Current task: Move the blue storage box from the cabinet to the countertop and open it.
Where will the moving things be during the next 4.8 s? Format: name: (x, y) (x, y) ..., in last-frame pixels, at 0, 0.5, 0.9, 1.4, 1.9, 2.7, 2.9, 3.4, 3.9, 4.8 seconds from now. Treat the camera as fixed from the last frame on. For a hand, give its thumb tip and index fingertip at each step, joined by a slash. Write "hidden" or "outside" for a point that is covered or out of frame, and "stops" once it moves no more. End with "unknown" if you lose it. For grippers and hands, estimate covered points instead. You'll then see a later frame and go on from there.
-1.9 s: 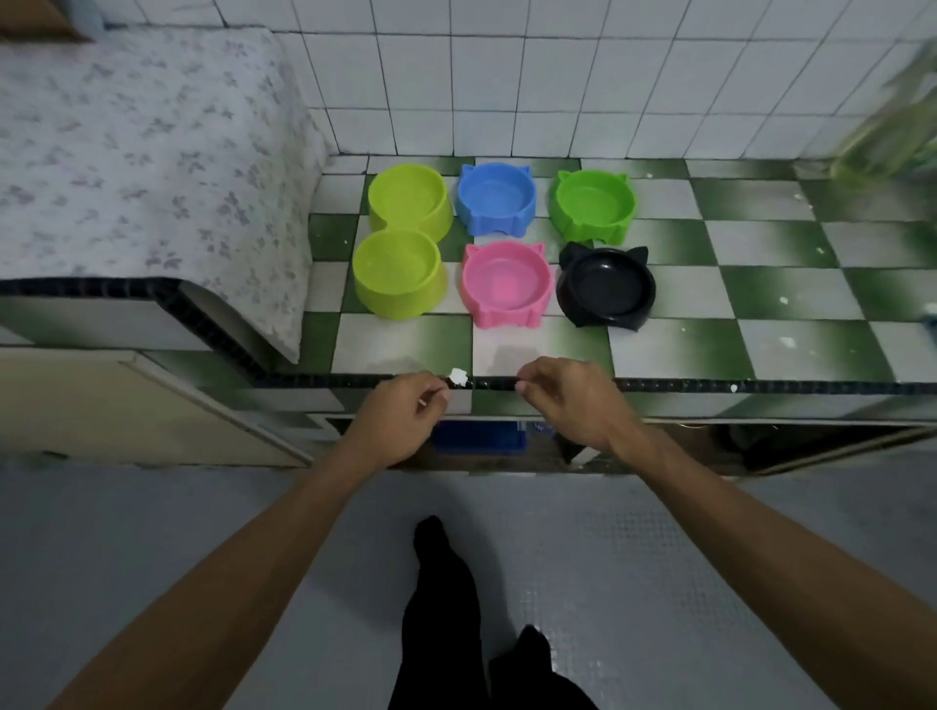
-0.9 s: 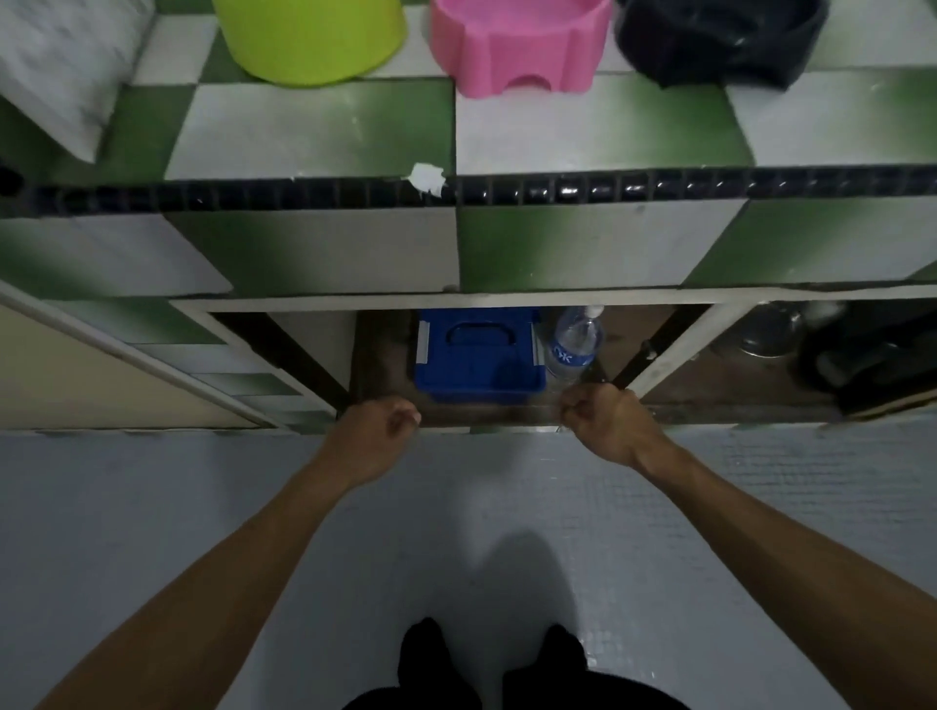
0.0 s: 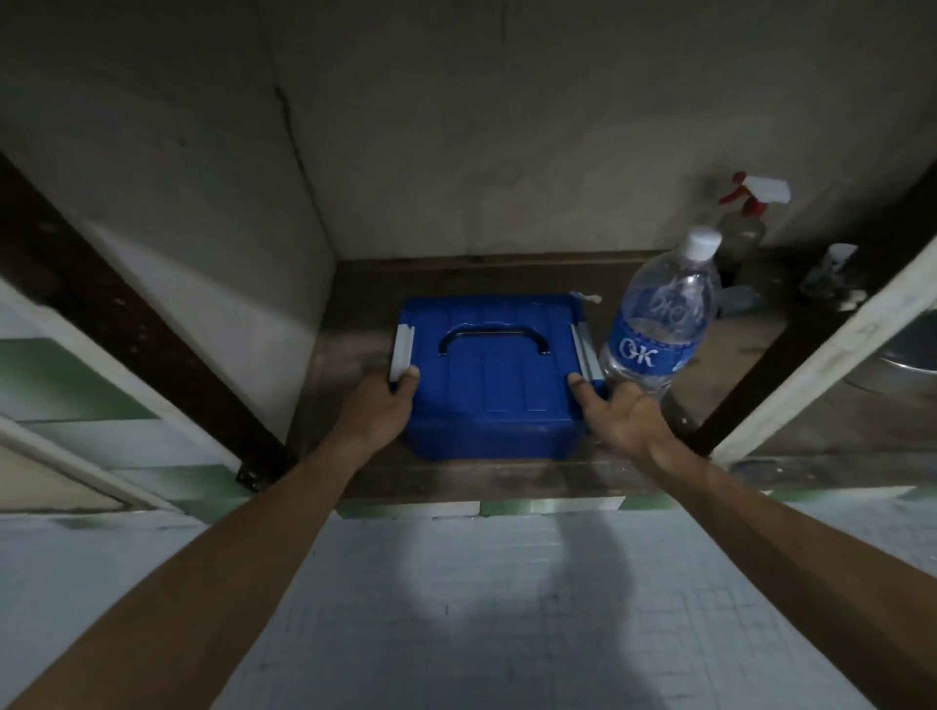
blue storage box: (492, 407) (485, 413) (486, 427) (562, 491) hidden hidden hidden hidden hidden outside
blue box lid with handle: (493, 356) (485, 363) (483, 361) (562, 248) hidden hidden hidden hidden hidden outside
left hand: (419, 363)/(413, 375) (402, 368)/(403, 375) (374, 378)/(378, 398) (173, 304)/(143, 424) unknown
right hand: (570, 370)/(584, 401) (566, 376)/(575, 405) (588, 381)/(598, 409) outside unknown

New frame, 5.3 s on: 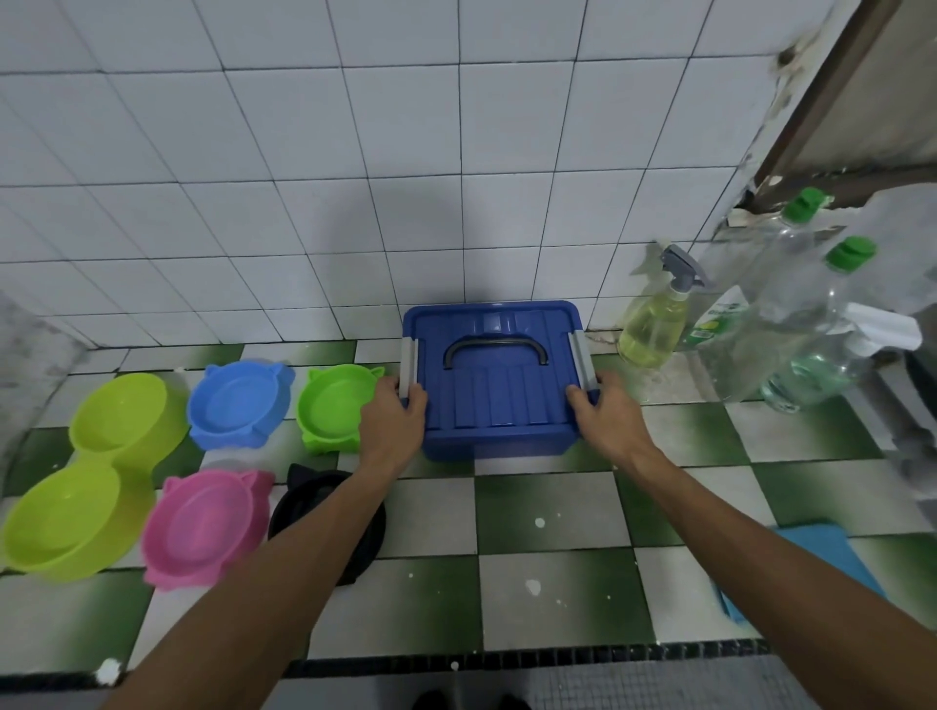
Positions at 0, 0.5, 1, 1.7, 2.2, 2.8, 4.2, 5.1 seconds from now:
clear water bottle with blue label: (356, 649) (356, 649) (356, 649) (356, 649) (356, 649) (373, 623) (346, 683) outside
left hand: (415, 380)/(405, 384) (417, 395)/(404, 378) (343, 554)/(348, 548) outside outside (316, 676)/(319, 656) (322, 680)/(324, 678) outside
right hand: (572, 382)/(586, 378) (557, 405)/(569, 377) (406, 557)/(408, 554) outside outside (357, 660)/(382, 630) (325, 708)/(364, 654) outside

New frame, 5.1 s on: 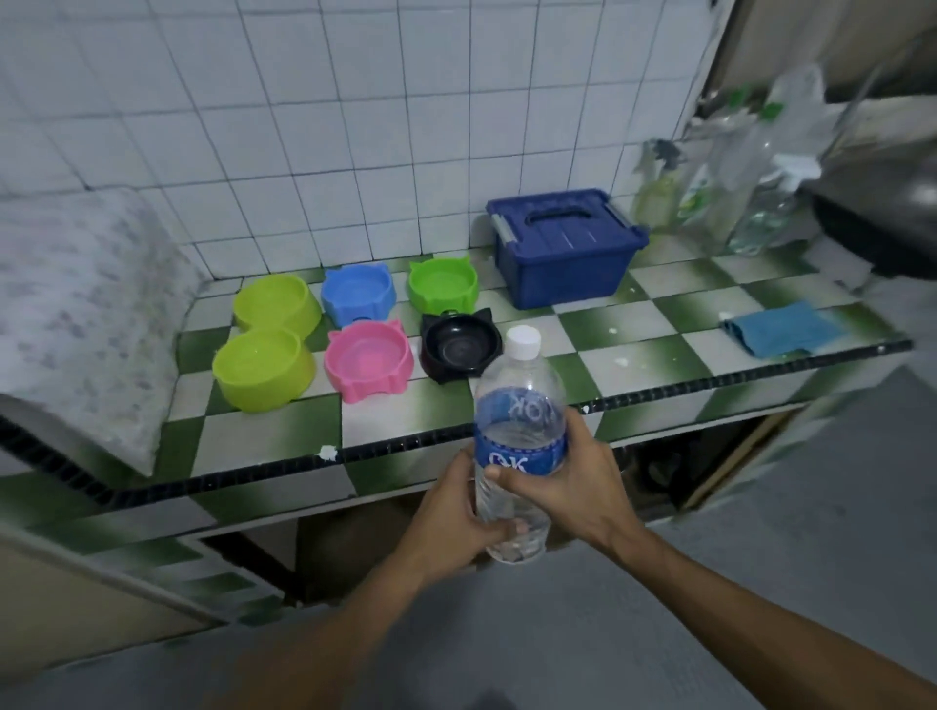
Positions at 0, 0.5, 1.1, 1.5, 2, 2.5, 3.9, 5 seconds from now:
blue storage box: (567, 266) (567, 266) (567, 266) (567, 266) (567, 266) (567, 266) (573, 241) (581, 264)
blue box lid with handle: (564, 224) (564, 224) (564, 224) (564, 224) (564, 224) (564, 224) (568, 218) (570, 255)
clear water bottle with blue label: (520, 442) (613, 271) (676, 204) (683, 220) (703, 220) (738, 206) (742, 195) (742, 195)
left hand: (530, 525)/(503, 446) (606, 389)/(571, 312) (673, 296)/(637, 245) (668, 307)/(647, 257) (680, 306)/(655, 263) (712, 288)/(694, 242) (543, 214)/(528, 204) (525, 247)/(508, 233)
right hand: (490, 476)/(533, 417) (579, 283)/(629, 248) (653, 221)/(681, 196) (660, 244)/(686, 214) (677, 241)/(709, 208) (711, 231)/(742, 204) (620, 210)/(622, 206) (624, 240)/(633, 228)

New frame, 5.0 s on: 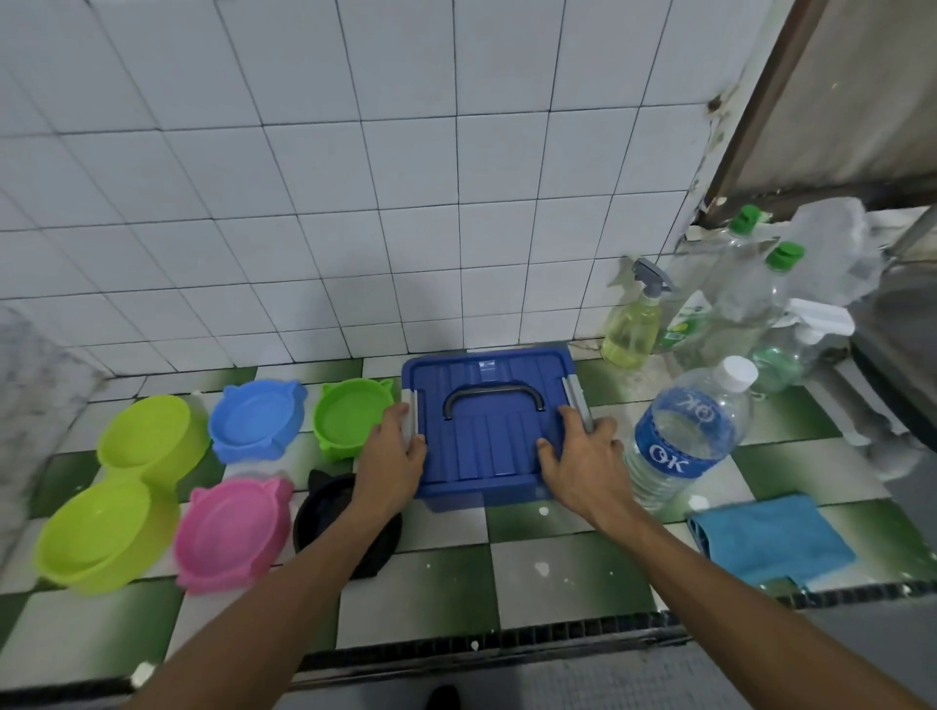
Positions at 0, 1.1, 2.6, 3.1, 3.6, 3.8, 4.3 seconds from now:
blue box lid with handle: (493, 417) (492, 425) (490, 427) (491, 426) (491, 424) (489, 412) (476, 359)
left hand: (418, 431)/(405, 403) (410, 426)/(404, 419) (400, 429)/(393, 456) (401, 425)/(394, 451) (406, 426)/(395, 446) (396, 415)/(390, 440) (393, 345)/(400, 368)
right hand: (541, 439)/(563, 412) (577, 432)/(575, 398) (577, 430)/(587, 393) (582, 427)/(589, 403) (577, 431)/(588, 400) (577, 411)/(586, 380) (559, 324)/(563, 324)

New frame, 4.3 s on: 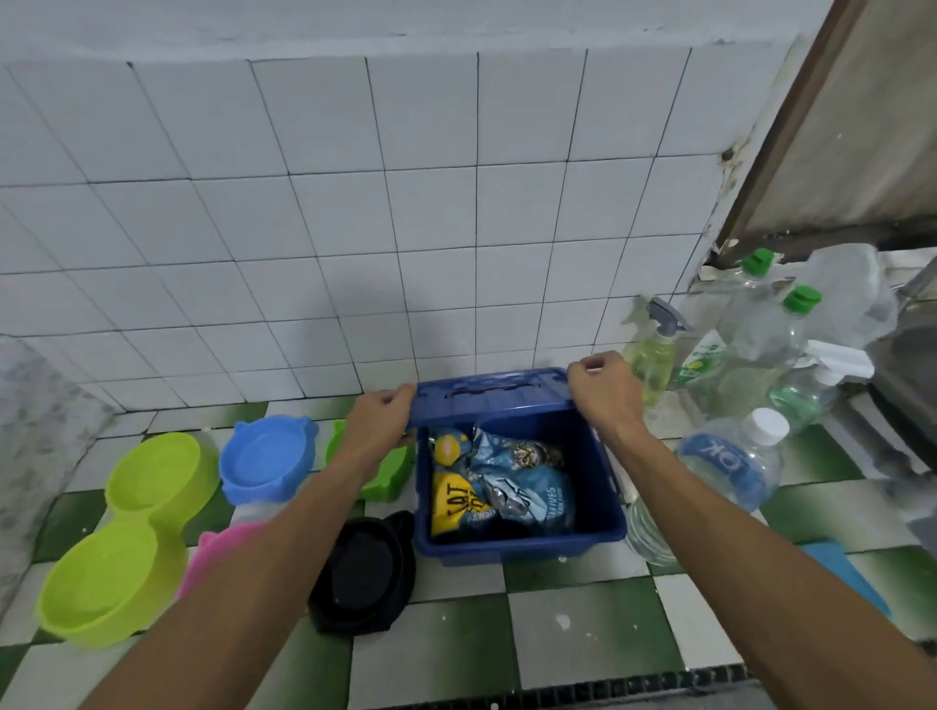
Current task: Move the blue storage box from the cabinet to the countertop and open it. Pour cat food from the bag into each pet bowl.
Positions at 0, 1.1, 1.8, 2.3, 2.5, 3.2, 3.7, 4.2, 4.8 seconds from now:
blue box lid with handle: (492, 395) (483, 347) stops
left hand: (411, 383)/(418, 406) (420, 315)/(426, 351) (469, 366)/(469, 375) (482, 432)/(477, 440) (484, 445)/(475, 465) (493, 420)/(474, 429) (530, 409)/(500, 432) (511, 445)/(518, 442) (540, 425)/(517, 447)
right hand: (577, 364)/(581, 364) (531, 305)/(556, 308) (522, 378)/(511, 367) (509, 501)/(520, 471) (529, 478)/(531, 475) (543, 460)/(548, 463) (565, 460)/(565, 465) (562, 454)/(565, 459) (546, 464)/(537, 468)

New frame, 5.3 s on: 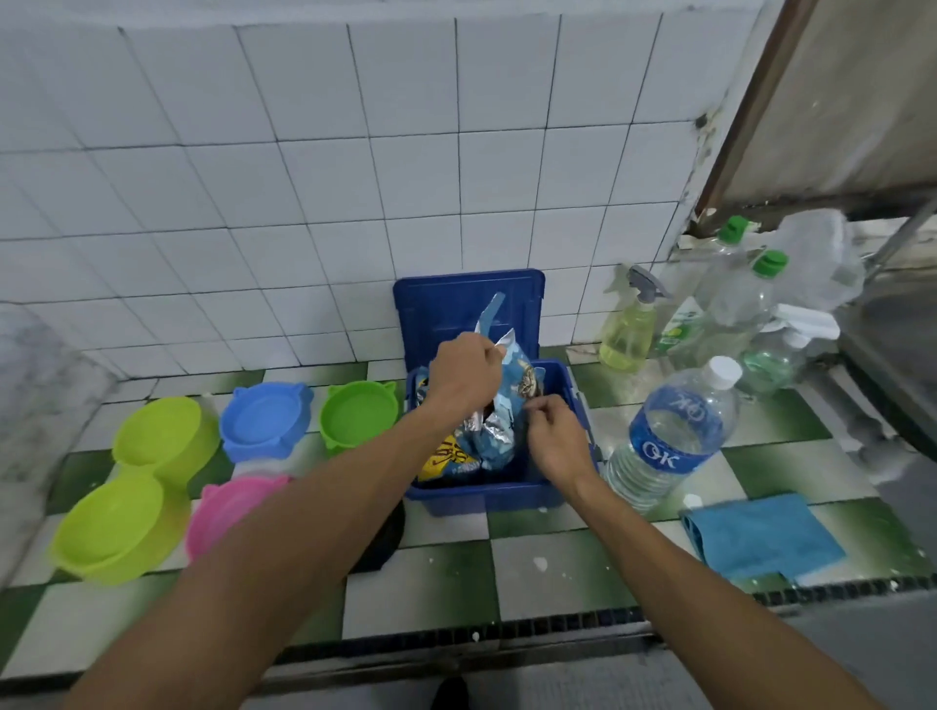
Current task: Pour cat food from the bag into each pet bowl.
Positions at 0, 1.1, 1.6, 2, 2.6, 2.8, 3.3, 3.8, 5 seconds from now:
blue storage box: (498, 442) (529, 440) stops
light blue cat food bag: (502, 403) (252, 386) (289, 375) (302, 365) (291, 364) (295, 366) (288, 362) (267, 364) (293, 361)
left hand: (494, 345)/(486, 377) (199, 319)/(193, 359) (245, 411)/(232, 382) (244, 384)/(235, 388) (257, 344)/(265, 341) (256, 345)/(261, 347) (245, 345)/(252, 340) (225, 356)/(237, 352) (253, 334)/(264, 331)
right hand: (537, 408)/(526, 410) (309, 343)/(270, 359) (349, 353)/(312, 364) (359, 339)/(340, 355) (339, 330)/(342, 346) (340, 329)/(342, 346) (331, 322)/(339, 343) (302, 315)/(312, 337) (347, 324)/(340, 341)

